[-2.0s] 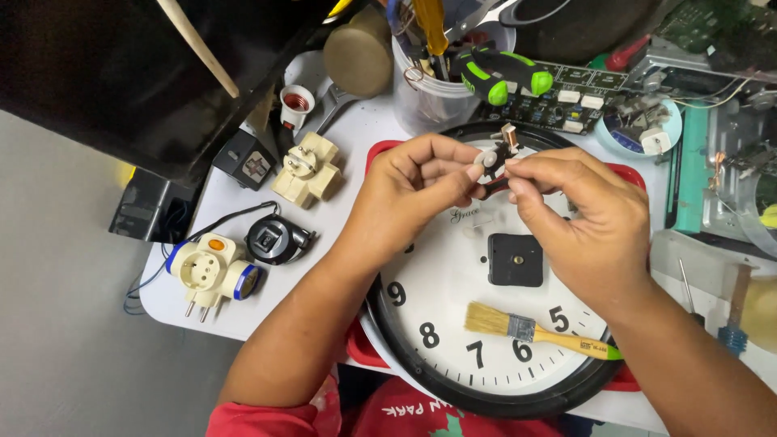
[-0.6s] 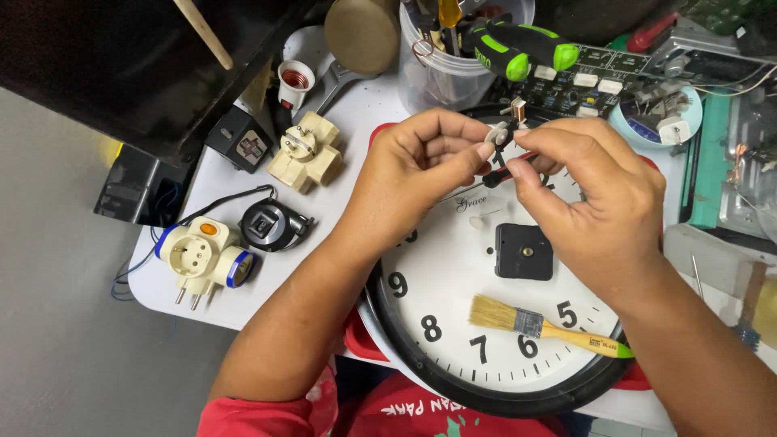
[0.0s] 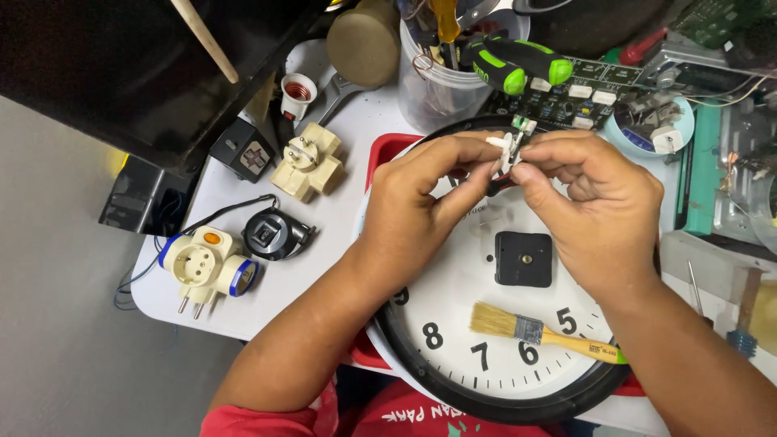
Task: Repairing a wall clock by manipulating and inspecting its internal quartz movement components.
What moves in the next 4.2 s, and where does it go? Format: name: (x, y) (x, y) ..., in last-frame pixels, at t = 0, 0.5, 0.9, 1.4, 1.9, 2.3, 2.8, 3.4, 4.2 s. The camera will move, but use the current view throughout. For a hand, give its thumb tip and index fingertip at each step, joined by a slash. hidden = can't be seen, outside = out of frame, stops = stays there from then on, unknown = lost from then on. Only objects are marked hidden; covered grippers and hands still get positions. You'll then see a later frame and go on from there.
left hand: (491, 167)/(499, 155) (500, 172)/(501, 139) (502, 175)/(502, 141) (501, 176)/(501, 143) (501, 175)/(504, 142) (504, 176)/(503, 143) (502, 176)/(504, 146) (500, 176)/(502, 147) (501, 177)/(500, 152)

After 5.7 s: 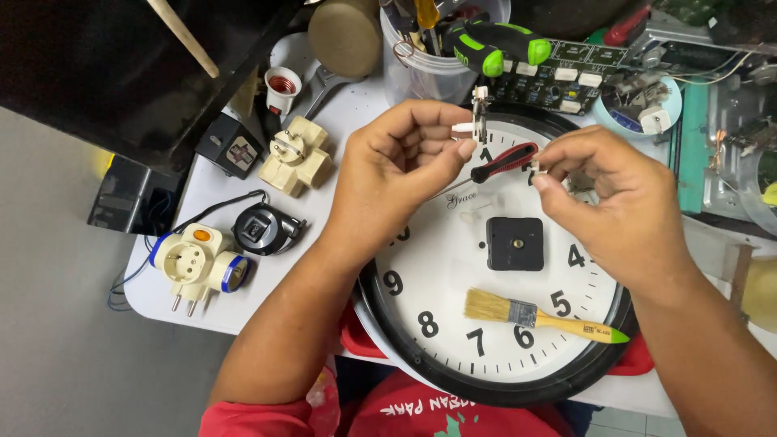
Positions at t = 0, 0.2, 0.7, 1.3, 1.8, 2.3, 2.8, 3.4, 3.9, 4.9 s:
quartz movement assembly with copper coil: (480, 117) (477, 114) (479, 118) (478, 117) (479, 120) (479, 119) (476, 118) (478, 119) (481, 119) (489, 130)
small translucent plastic gear: (535, 168) (489, 221) (478, 224) (478, 224) hidden hidden hidden hidden hidden hidden
left hand: (471, 146)/(469, 121) (468, 144)/(467, 117) (471, 146)/(469, 122) (469, 147)/(469, 120) (469, 148)/(471, 122) (469, 148)/(470, 123) (469, 149)/(469, 122) (469, 147)/(470, 122) (473, 148)/(474, 123) (484, 159)/(481, 126)
right hand: (537, 179)/(541, 162) (491, 232)/(495, 219) (518, 201)/(507, 187) (499, 211)/(483, 199) (473, 236)/(451, 220) (464, 231)/(457, 226) (464, 225)/(463, 224) (446, 235)/(446, 222) (508, 164)/(519, 141) (507, 155)/(512, 136)

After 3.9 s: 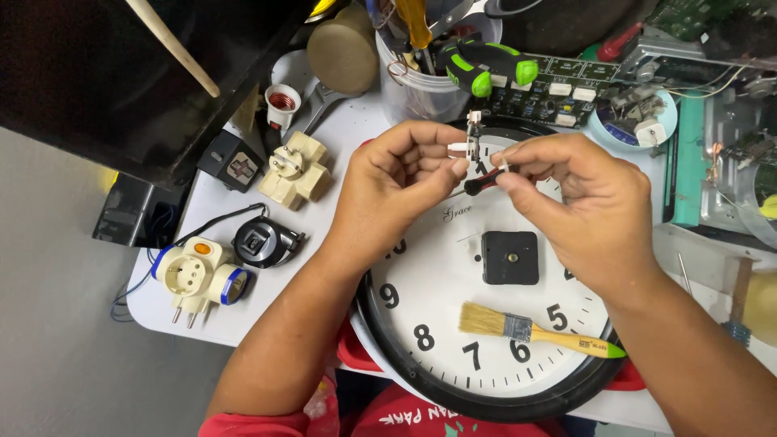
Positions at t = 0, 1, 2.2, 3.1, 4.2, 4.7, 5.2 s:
quartz movement assembly with copper coil: (472, 137) (481, 147) (489, 150) (482, 147) (456, 131) (457, 134) (453, 143)
left hand: (465, 165)/(466, 141) (476, 176)/(472, 143) (474, 174)/(479, 144) (472, 175)/(474, 142) (446, 155)/(452, 133) (447, 158)/(453, 137) (439, 158)/(452, 152)
right hand: (500, 180)/(510, 157) (499, 171)/(504, 152) (499, 171)/(503, 162) (502, 168)/(497, 157) (472, 261)/(472, 243) (469, 256)/(472, 249) (467, 241)/(464, 245)

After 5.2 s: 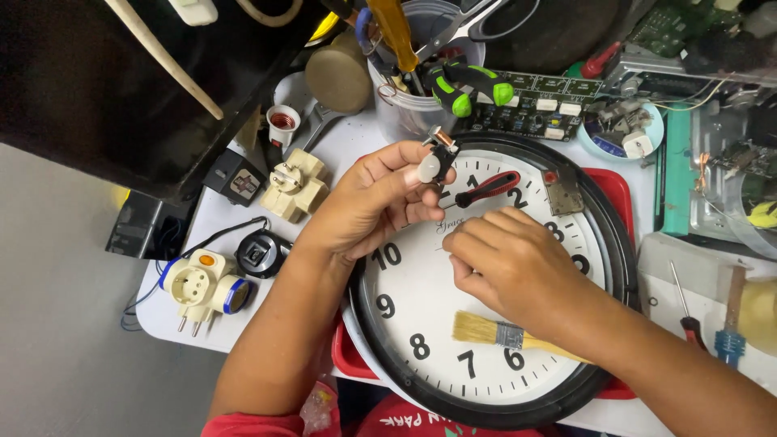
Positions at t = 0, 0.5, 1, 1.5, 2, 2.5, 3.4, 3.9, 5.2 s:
quartz movement assembly with copper coil: (437, 157) (445, 161) (447, 164) (448, 163) (445, 164) (449, 166) (451, 167) (453, 168) (455, 173)
tiny white rotor gear: hidden (490, 202) (497, 184) (499, 164) hidden hidden hidden (472, 173) (466, 174)
left hand: (424, 171)/(437, 165) (432, 179)/(443, 170) (436, 182)/(447, 173) (435, 183)/(447, 171) (429, 182)/(443, 171) (436, 183)/(449, 174) (436, 185)/(450, 174) (437, 186)/(452, 174) (440, 192)/(455, 178)
right hand: (456, 249)/(452, 253) (496, 216)/(493, 200) (501, 193)/(501, 182) (505, 168)/(503, 161) (504, 176)/(515, 163) (506, 170)/(507, 164) (511, 179)/(517, 169) (506, 176)/(497, 163) (474, 192)/(472, 180)

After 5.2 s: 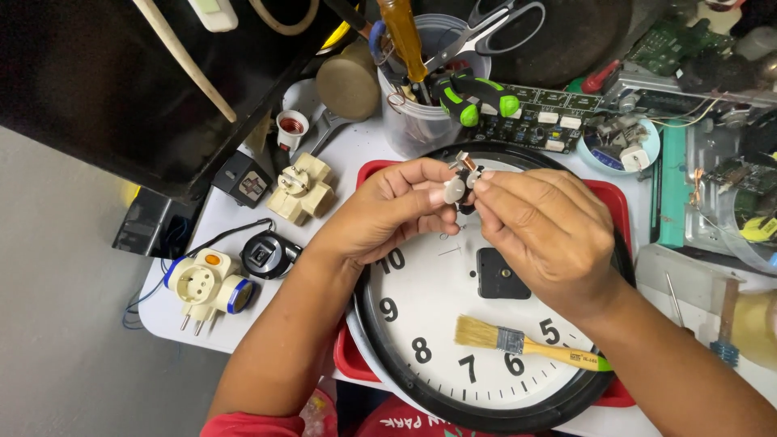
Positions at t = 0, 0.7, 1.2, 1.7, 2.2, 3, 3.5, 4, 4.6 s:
quartz movement assembly with copper coil: (461, 180) (462, 182) (464, 181) (455, 168) (454, 171) (445, 169) stops
small translucent gear with metal pin: (456, 249) (456, 249) (456, 249) (456, 249) (456, 249) (511, 198) (484, 179) (476, 182) (480, 178)
tiny white rotor gear: (474, 180) (475, 180) (477, 179) (465, 168) (465, 171) (456, 168) stops
left hand: (446, 197)/(461, 185) (447, 198)/(459, 184) (450, 197)/(463, 182) (442, 187)/(453, 177) (437, 189)/(454, 175) (429, 183)/(444, 176) (434, 186)/(447, 182) (438, 188)/(450, 182) (430, 184)/(443, 181)
right hand: (480, 197)/(479, 186) (484, 206)/(481, 191) (489, 200)/(483, 188) (500, 209)/(492, 201) (463, 254)/(448, 242) (503, 212)/(511, 182) (482, 184)/(480, 168) (480, 182)/(474, 172) (474, 187)/(477, 156)

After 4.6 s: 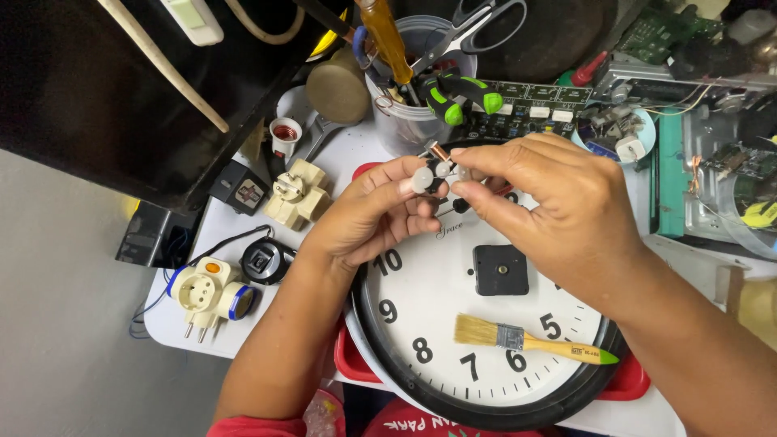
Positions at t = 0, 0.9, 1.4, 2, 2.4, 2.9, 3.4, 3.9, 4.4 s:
quartz movement assembly with copper coil: (432, 170) (400, 154) (413, 158) (423, 159) (424, 159) (426, 159) (426, 159) (427, 162) (427, 165)
small translucent gear with metal pin: (461, 175) (437, 146) (438, 153) (448, 160) (452, 160) (446, 164) (437, 162) hidden hidden
tiny white rotor gear: (443, 169) (410, 155) (424, 157) (433, 157) (435, 158) (437, 159) (436, 158) hidden hidden
left hand: (418, 183)/(432, 180) (387, 170)/(413, 151) (400, 173)/(414, 166) (408, 174)/(422, 165) (411, 175)/(426, 167) (412, 175)/(427, 169) (414, 174)/(429, 166) (415, 174)/(435, 169) (418, 174)/(439, 164)
right hand: (458, 184)/(459, 154) (432, 160)/(431, 131) (438, 170)/(434, 138) (449, 174)/(448, 140) (450, 175)/(448, 144) (445, 180)/(447, 146) (450, 160)/(436, 146) (446, 163)/(432, 151) (450, 168)/(427, 151)

